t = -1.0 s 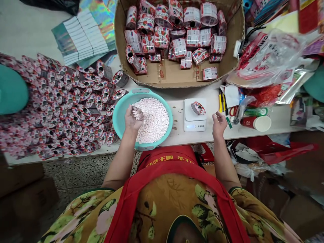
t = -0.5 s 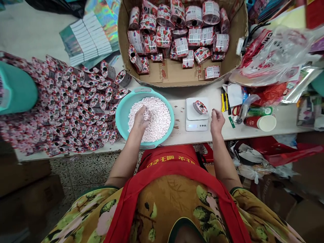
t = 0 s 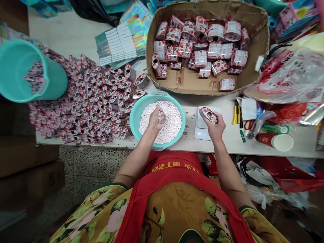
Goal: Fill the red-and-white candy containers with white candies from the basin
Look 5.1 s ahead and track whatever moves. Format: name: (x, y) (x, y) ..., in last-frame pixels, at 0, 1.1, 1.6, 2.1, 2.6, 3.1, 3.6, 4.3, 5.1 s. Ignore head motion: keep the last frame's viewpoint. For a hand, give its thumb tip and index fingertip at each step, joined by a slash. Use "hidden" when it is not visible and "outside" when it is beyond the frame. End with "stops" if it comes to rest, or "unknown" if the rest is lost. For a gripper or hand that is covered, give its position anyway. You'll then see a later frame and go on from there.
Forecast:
red-and-white candy container: (227, 84) (227, 84) (210, 97) (192, 111) (163, 120) (162, 116) (162, 116) (160, 119) (201, 134)
left hand: (160, 101)/(161, 111) (170, 113)/(166, 112) (164, 113)/(163, 114) unknown
right hand: (204, 118)/(210, 112) (215, 106)/(227, 100) unknown

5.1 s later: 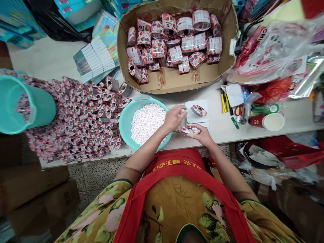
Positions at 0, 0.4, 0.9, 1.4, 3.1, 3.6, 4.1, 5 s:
red-and-white candy container: (198, 110) (189, 108) (164, 125) (156, 126) (157, 99) (111, 129) (117, 133) hidden
red-and-white candy container: (191, 130) (208, 113) (203, 111) (203, 111) (204, 112) (202, 113) (202, 113) (128, 113)
teal basin of white candies: (146, 124) (146, 124) (146, 124) (146, 124) (146, 124) (146, 125) (152, 126) (150, 127)
left hand: (180, 110)/(179, 111) (189, 111)/(186, 114) (145, 109)/(157, 116) (146, 114)/(149, 115) (152, 107)/(152, 105) (116, 131)/(117, 133) (134, 119)/(136, 124) (128, 121)/(131, 123)
right hand: (183, 134)/(183, 126) (205, 116)/(211, 111) (161, 129)/(166, 121) (156, 132)/(163, 122) (199, 115)/(210, 109) (168, 121)/(174, 121) (176, 123)/(179, 125) (193, 64)/(198, 53)

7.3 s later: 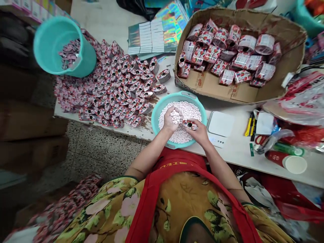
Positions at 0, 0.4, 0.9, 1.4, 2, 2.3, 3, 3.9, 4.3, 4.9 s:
red-and-white candy container: (190, 125) (186, 123) (186, 122) (187, 119) (191, 120) (199, 121) (227, 124) stops
red-and-white candy container: (227, 77) (227, 77) (227, 77) (227, 77) (227, 77) (227, 77) (227, 77) (232, 54) (262, 95) (195, 119)
left hand: (175, 105)/(177, 112) (184, 105)/(181, 111) (185, 101)/(182, 109) (187, 99)/(183, 106) (196, 98)/(190, 108) (190, 103)/(185, 107) (190, 113)/(187, 109) (176, 108)/(179, 112) unknown
right hand: (186, 128)/(187, 121) (181, 126)/(182, 121) (181, 125)/(182, 118) (181, 122)/(182, 115) (185, 122)/(186, 115) (193, 122)/(195, 115) (223, 124)/(229, 120) (219, 87)/(224, 78) (237, 106)/(238, 100) (189, 123)/(188, 114)

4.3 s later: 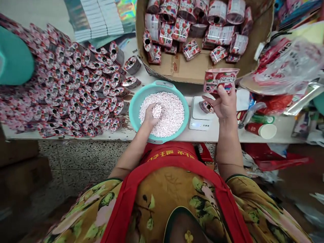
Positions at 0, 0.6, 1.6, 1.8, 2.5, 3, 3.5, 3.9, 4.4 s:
red-and-white candy container: (206, 107) (206, 107) (206, 107) (206, 107) (206, 107) (206, 107) (211, 109) (215, 109) (215, 109)
red-and-white candy container: (220, 80) (171, 111) (164, 109) (165, 109) (167, 110) (188, 129) (221, 133) (224, 131) (224, 129)
right hand: (213, 88)/(214, 81) (170, 115)/(167, 105) (161, 115)/(161, 110) (162, 114)/(162, 108) (161, 115)/(162, 106) (185, 134)/(186, 125) (219, 134)/(221, 130) (222, 133)/(225, 128) (224, 131)/(226, 126)

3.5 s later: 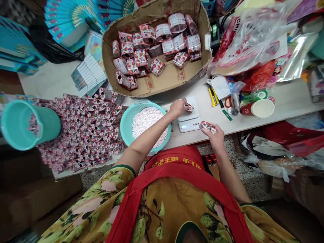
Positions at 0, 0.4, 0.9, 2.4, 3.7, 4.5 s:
red-and-white candy container: (209, 127) (212, 124) (212, 121) (189, 106) (190, 108) (123, 144)
left hand: (188, 108)/(186, 106) (185, 100)/(182, 102) (167, 108)/(166, 113) unknown
right hand: (202, 129)/(207, 124) (206, 126)/(210, 121) (207, 124)/(211, 118) (207, 118)/(212, 116) (218, 124)/(220, 122) (180, 102)/(186, 97)

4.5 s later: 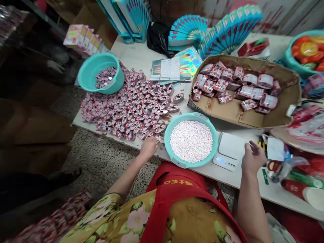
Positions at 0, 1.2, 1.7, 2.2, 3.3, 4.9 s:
red-and-white candy container: (196, 88) (228, 113) (221, 149) (214, 149) (197, 137) (201, 142)
left hand: (157, 141)/(157, 140) (199, 130)/(194, 124) (193, 132)/(191, 134) (192, 128)/(191, 132) (198, 120)/(195, 128) (191, 123)/(190, 131)
right hand: (247, 144)/(250, 141) (232, 115)/(238, 108) (223, 147)/(225, 142) (207, 150)/(211, 143) (193, 142)/(195, 136) (196, 144)/(199, 137)

